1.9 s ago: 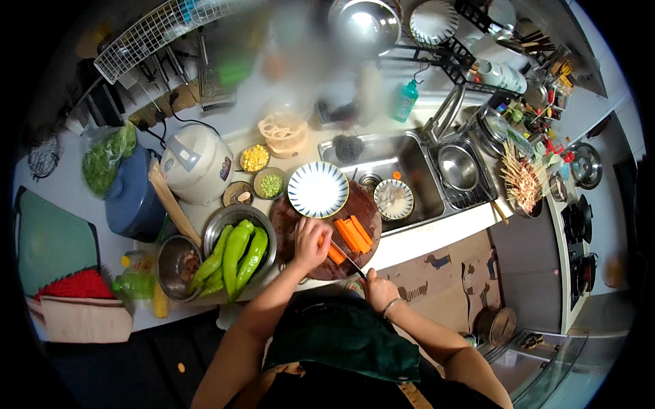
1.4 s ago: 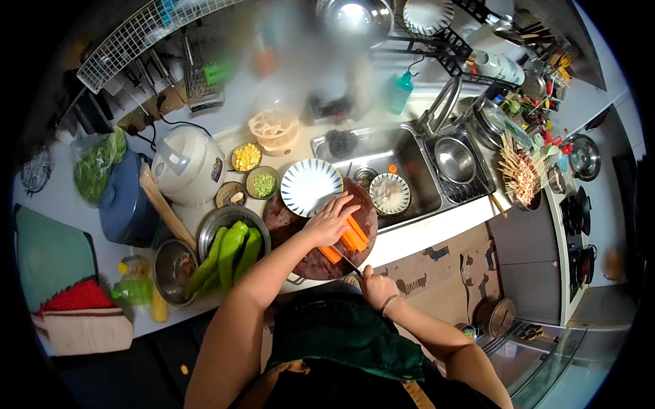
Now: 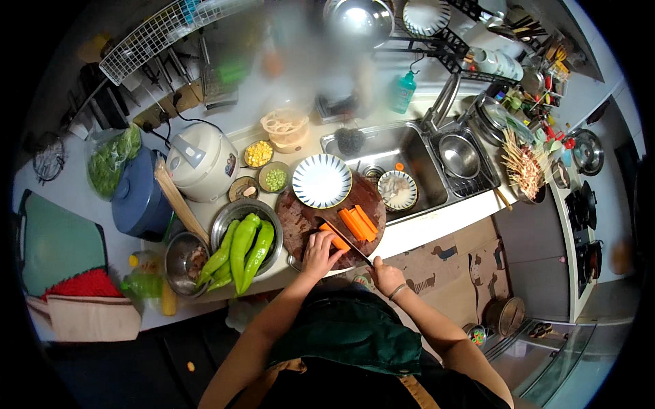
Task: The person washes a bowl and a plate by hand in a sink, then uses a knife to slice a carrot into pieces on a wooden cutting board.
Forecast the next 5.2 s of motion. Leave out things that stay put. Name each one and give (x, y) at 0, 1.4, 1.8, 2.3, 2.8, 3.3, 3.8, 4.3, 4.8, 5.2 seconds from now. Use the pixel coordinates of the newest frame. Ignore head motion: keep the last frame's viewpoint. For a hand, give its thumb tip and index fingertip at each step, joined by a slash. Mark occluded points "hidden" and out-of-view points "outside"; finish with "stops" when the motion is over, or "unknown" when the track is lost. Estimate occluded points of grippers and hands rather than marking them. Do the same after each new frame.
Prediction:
kitchen knife: (352, 246) (359, 248) (359, 249) (358, 252) (359, 253) (356, 257) (356, 258) (355, 252) (362, 243) (367, 239)
left hand: (343, 250)/(334, 236) (338, 245)/(332, 235) (339, 245)/(332, 235) (338, 246)/(333, 236) (358, 215)/(358, 208) (355, 223)/(361, 212) (345, 228)/(343, 219) (343, 252)/(332, 235) (344, 254)/(337, 238) (345, 249)/(337, 233)
right hand: (368, 270)/(379, 265) (376, 267)/(386, 265) (375, 269)/(385, 267) (373, 272)/(384, 271) (369, 272)/(381, 270) (368, 274)/(378, 274) (364, 275)/(375, 273) (372, 272)/(379, 269) (381, 264)/(387, 271) (384, 261)/(391, 263)

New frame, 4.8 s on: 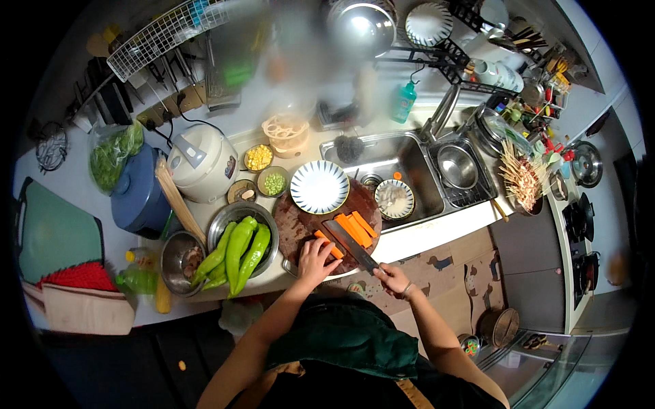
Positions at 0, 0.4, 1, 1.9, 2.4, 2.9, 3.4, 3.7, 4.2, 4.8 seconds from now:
right hand: (375, 271)/(381, 278) (378, 269)/(385, 270) (370, 276)/(379, 276) (381, 287)/(391, 286) (373, 278)/(383, 278) (368, 277)/(379, 276) (367, 277)/(379, 275) (362, 276)/(375, 275) stops

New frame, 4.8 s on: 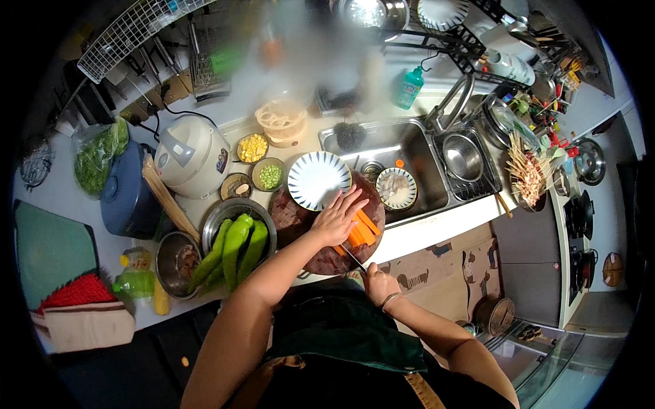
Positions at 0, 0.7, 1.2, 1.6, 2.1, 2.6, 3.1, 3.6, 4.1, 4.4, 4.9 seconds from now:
kitchen knife: (352, 257) (345, 248) (359, 243) (370, 235) (362, 254) (352, 251) (356, 251) (357, 256) stops
carrot chunk: (338, 248) (331, 237) (333, 236) (336, 241) (324, 234) (334, 243) (335, 241) (337, 243) (336, 244) (342, 248) (342, 248)
left hand: (356, 221)/(367, 199) (336, 244)/(329, 234) (341, 250)/(336, 235) (336, 248)/(335, 235) (333, 244)/(319, 234) (327, 243)/(328, 232) (329, 240)/(327, 236) (329, 241)/(327, 236) (328, 242)/(327, 238) (349, 219)/(349, 208) (360, 225)/(368, 198)
right hand: (362, 274)/(374, 274) (359, 271)/(370, 269) (375, 265)/(384, 265) (385, 265)/(393, 268) (375, 275)/(383, 275) (366, 272)/(376, 271) (373, 274)/(383, 272) (374, 278)/(384, 275) (367, 273)/(377, 269) stops

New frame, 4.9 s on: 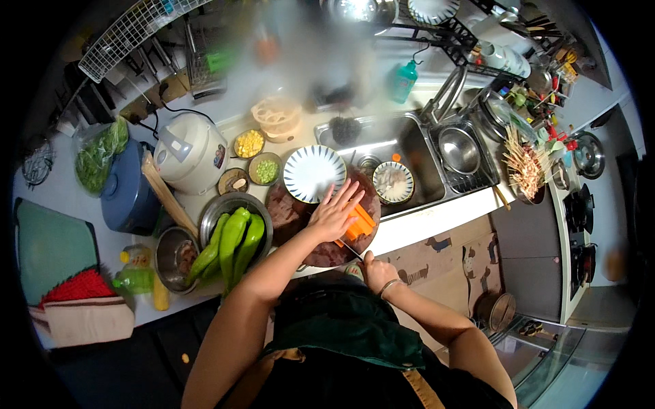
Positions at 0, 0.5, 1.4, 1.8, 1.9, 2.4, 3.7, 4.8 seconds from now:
kitchen knife: (351, 249) (350, 247) (364, 224) (357, 238) (357, 238) (355, 254) (398, 221) (393, 227)
carrot chunk: (339, 242) (339, 242) (330, 231) (320, 237) (320, 239) (322, 248) (315, 242) (295, 217)
left hand: (355, 217)/(363, 191) (350, 215)/(351, 193) (327, 239)/(326, 231) (316, 241)/(318, 235) (315, 243)/(317, 236) (332, 229)/(339, 225) (309, 241)/(315, 221) (356, 238)/(362, 215)
right hand: (359, 264)/(370, 261) (359, 261)/(370, 258) (384, 246)/(385, 259) (375, 261)/(389, 259) (376, 262)/(390, 259) (376, 271)/(388, 267) (401, 255)/(402, 265) (396, 262)/(395, 271)

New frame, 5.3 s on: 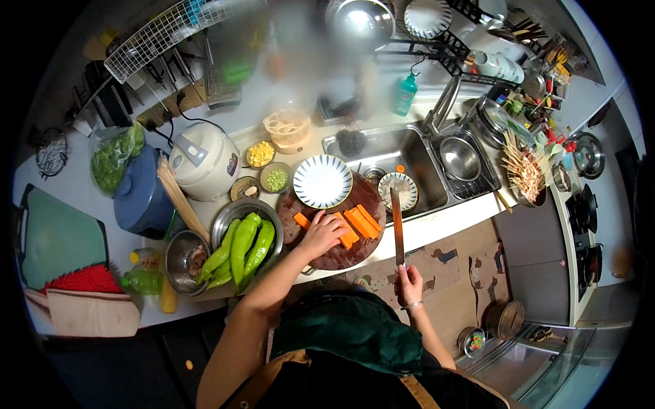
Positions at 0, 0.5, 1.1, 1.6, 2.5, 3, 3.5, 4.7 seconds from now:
kitchen knife: (398, 232) (404, 231) (410, 235) (388, 235) (392, 232) (384, 239) (375, 240) (375, 239)
left hand: (339, 242)/(347, 230) (340, 238)/(347, 225) (354, 231)/(360, 227) (330, 230)/(337, 227) (333, 239)/(334, 224) (362, 232)/(361, 219) (366, 184)/(363, 167) (358, 205)/(357, 194)
right hand: (401, 266)/(401, 275) (406, 264)/(405, 273) (412, 265)/(412, 275) (400, 262)/(402, 269) (401, 260)/(402, 270) (395, 266)/(402, 264) (387, 265)/(397, 264) (383, 263)/(393, 264)

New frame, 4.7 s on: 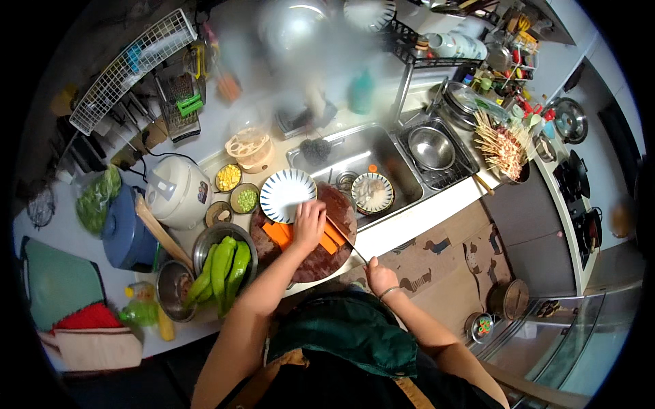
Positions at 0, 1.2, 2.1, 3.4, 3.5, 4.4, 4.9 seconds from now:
kitchen knife: (351, 244) (351, 247) (352, 244) (349, 259) (350, 259) (346, 252) (351, 246)
left hand: (326, 214)/(324, 203) (338, 247)/(322, 224) (338, 249)/(321, 227) (352, 217)/(351, 196) (351, 216)/(352, 196) (327, 238)/(326, 234) (331, 247)/(329, 239)

